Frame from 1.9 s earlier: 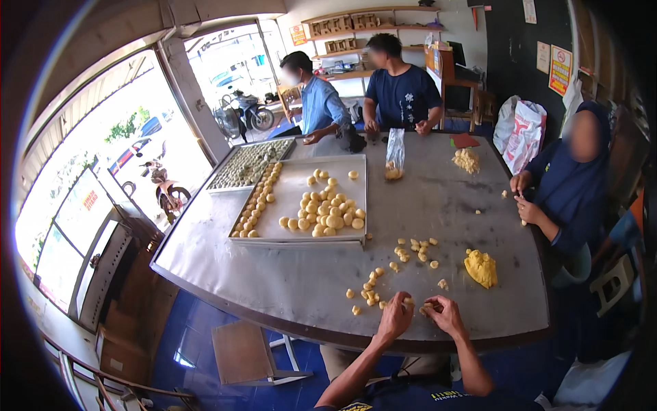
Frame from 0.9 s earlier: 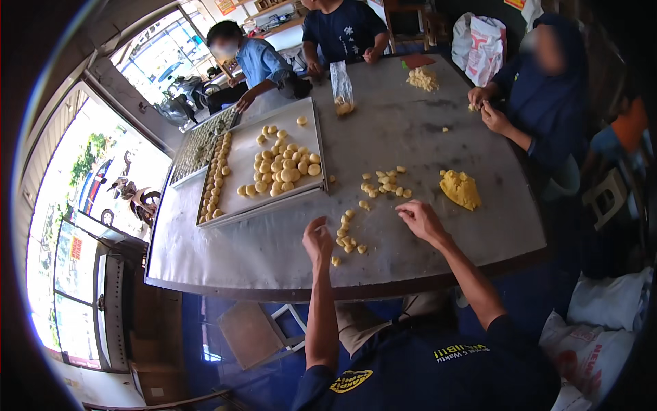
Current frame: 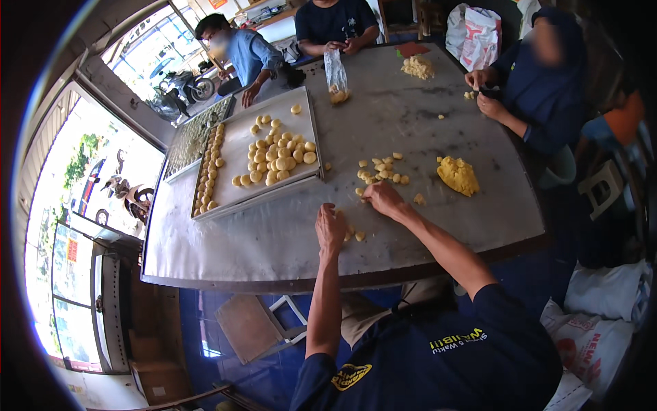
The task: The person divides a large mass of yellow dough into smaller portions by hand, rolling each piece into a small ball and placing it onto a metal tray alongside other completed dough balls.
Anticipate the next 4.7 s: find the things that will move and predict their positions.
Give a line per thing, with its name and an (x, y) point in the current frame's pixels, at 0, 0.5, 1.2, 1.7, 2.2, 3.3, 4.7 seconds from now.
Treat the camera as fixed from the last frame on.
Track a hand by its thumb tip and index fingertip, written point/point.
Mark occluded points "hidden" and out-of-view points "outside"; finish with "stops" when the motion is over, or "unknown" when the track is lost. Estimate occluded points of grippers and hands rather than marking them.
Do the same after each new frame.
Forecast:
left hand: (339, 212)/(335, 209) (343, 220)/(336, 214) (380, 231)/(384, 228) (359, 244)/(364, 241) (367, 230)/(373, 228) (335, 252)/(326, 245) (323, 236)/(318, 229)
right hand: (368, 196)/(365, 198) (389, 225)/(382, 218) (386, 245)/(384, 233) (415, 210)/(411, 196) (420, 207)/(413, 202) (360, 238)/(356, 236) (329, 216)/(328, 217)

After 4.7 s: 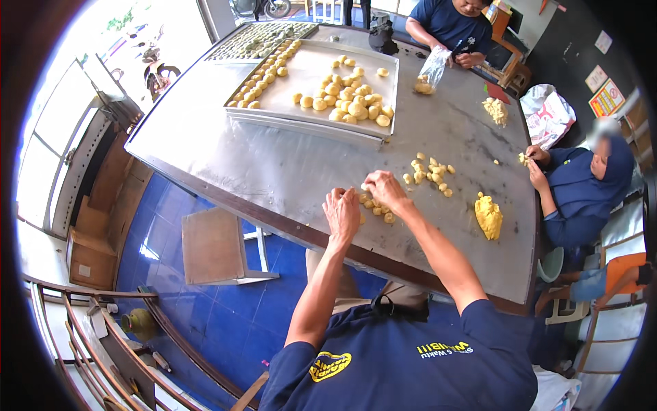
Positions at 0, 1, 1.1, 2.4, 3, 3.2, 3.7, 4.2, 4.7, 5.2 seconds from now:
small dough ball: hidden (342, 211) (343, 211) (336, 186) stops
left hand: (355, 198)/(352, 190) (334, 204)/(343, 203) (335, 204)/(344, 204) (358, 210)/(360, 210) (361, 204)/(369, 206) (343, 202)/(348, 202) (337, 186)/(336, 186) (356, 205)/(355, 199) (360, 197)/(362, 193) (356, 204)/(360, 205)
right hand: (369, 184)/(366, 184) (397, 204)/(394, 201) (397, 206)/(394, 202) (389, 219)/(386, 210) (396, 229)/(396, 215) (406, 232)/(405, 224) (392, 210)/(388, 200) (377, 194)/(369, 189) (415, 214)/(413, 201) (418, 214)/(413, 212)

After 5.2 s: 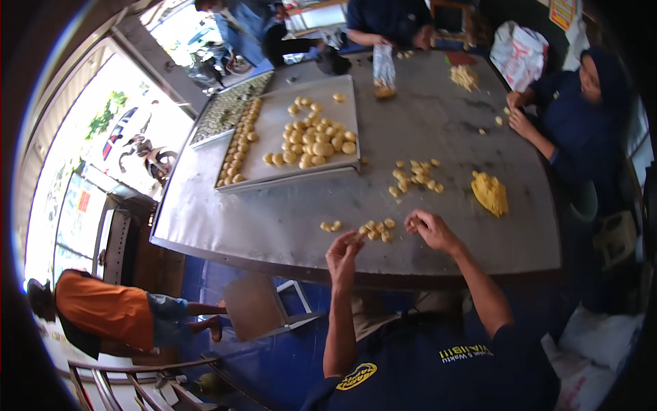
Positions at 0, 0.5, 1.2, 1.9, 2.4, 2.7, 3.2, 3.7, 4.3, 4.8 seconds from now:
small dough piece: hidden hidden (421, 220) (411, 201) hidden hidden hidden hidden hidden hidden
left hand: (351, 235)/(357, 234) (366, 230)/(361, 224) (351, 227)/(360, 230) (359, 224)/(353, 222) (344, 227)/(346, 223) (343, 229)/(355, 227) (359, 232)/(367, 229) (364, 233)/(357, 225) (349, 239)/(352, 239) (362, 240)/(369, 238)
right hand: (414, 222)/(410, 222) (394, 230)/(384, 220) (418, 225)/(415, 217) (396, 218)/(391, 203) (391, 233)/(373, 225) (405, 224)/(394, 220) (427, 226)/(419, 218) (408, 229)/(406, 222) (410, 247)/(401, 242) (429, 232)/(423, 222)

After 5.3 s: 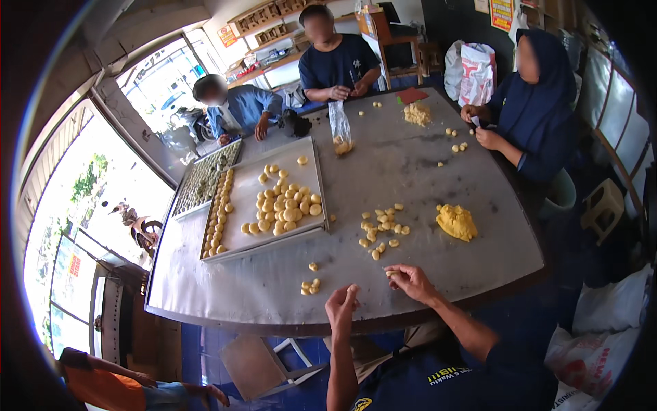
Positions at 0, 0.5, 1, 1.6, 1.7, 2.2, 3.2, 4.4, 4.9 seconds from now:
pile of small dough pieces: (382, 227) (382, 227) (382, 227) (382, 227) (382, 227) (382, 227) (382, 227) (382, 251) (384, 256)
left hand: (354, 287)/(356, 287) (337, 291)/(345, 287) (343, 299)/(342, 293) (327, 290)/(304, 287) (325, 282)/(300, 280) (339, 264)/(330, 256) (344, 295)/(334, 288) (380, 263)/(363, 239) (384, 274)/(365, 247)
right hand: (391, 275)/(385, 272) (379, 297)/(372, 282) (416, 292)/(414, 283) (417, 290)/(413, 282) (417, 290)/(413, 282) (416, 287)/(412, 280) (351, 213)/(350, 209) (398, 253)/(393, 226) (404, 272)/(392, 235)

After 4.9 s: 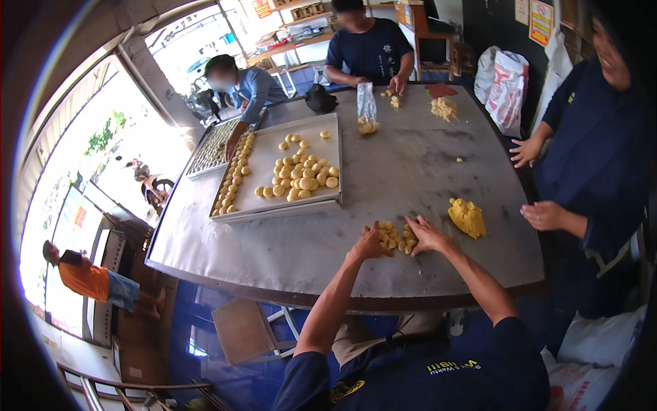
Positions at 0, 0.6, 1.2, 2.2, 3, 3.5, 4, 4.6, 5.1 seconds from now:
pile of small dough pieces: (396, 237) (385, 225) stops
small pale dough piece: hidden hidden hidden hidden (399, 269) (382, 263) stops
left hand: (393, 255)/(379, 226) (373, 232)/(367, 227) (386, 258)/(389, 252) (415, 255)/(411, 234) (396, 268)/(393, 263) (383, 264)/(379, 259) stops
right hand: (413, 257)/(407, 219) (438, 230)/(451, 207) (449, 255)/(466, 234) (455, 247)/(465, 229) (460, 257)/(463, 245) (454, 247)/(462, 233) (467, 257)/(468, 243) (469, 259)/(466, 250) (467, 264)/(465, 251)

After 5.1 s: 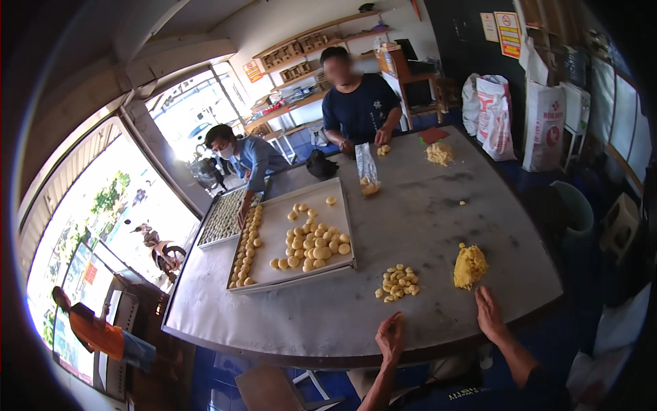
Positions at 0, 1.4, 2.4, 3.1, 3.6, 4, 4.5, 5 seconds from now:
small pale dough piece: (398, 317) (400, 317) (430, 307) (421, 320) (404, 313) (408, 317) stops
left hand: (402, 319)/(399, 313) (400, 316)/(397, 313) (425, 307)/(425, 311) (429, 321)/(423, 314) (405, 306)/(417, 310) (402, 311)/(412, 310) (418, 321)/(421, 314) (404, 295)/(401, 293)
right hand: (484, 301)/(480, 289) (449, 313)/(438, 310) (437, 308)/(432, 302) (421, 321)/(423, 306) (489, 285)/(487, 279) (468, 275)/(473, 260) (474, 293)/(474, 281) (475, 287)/(479, 273)

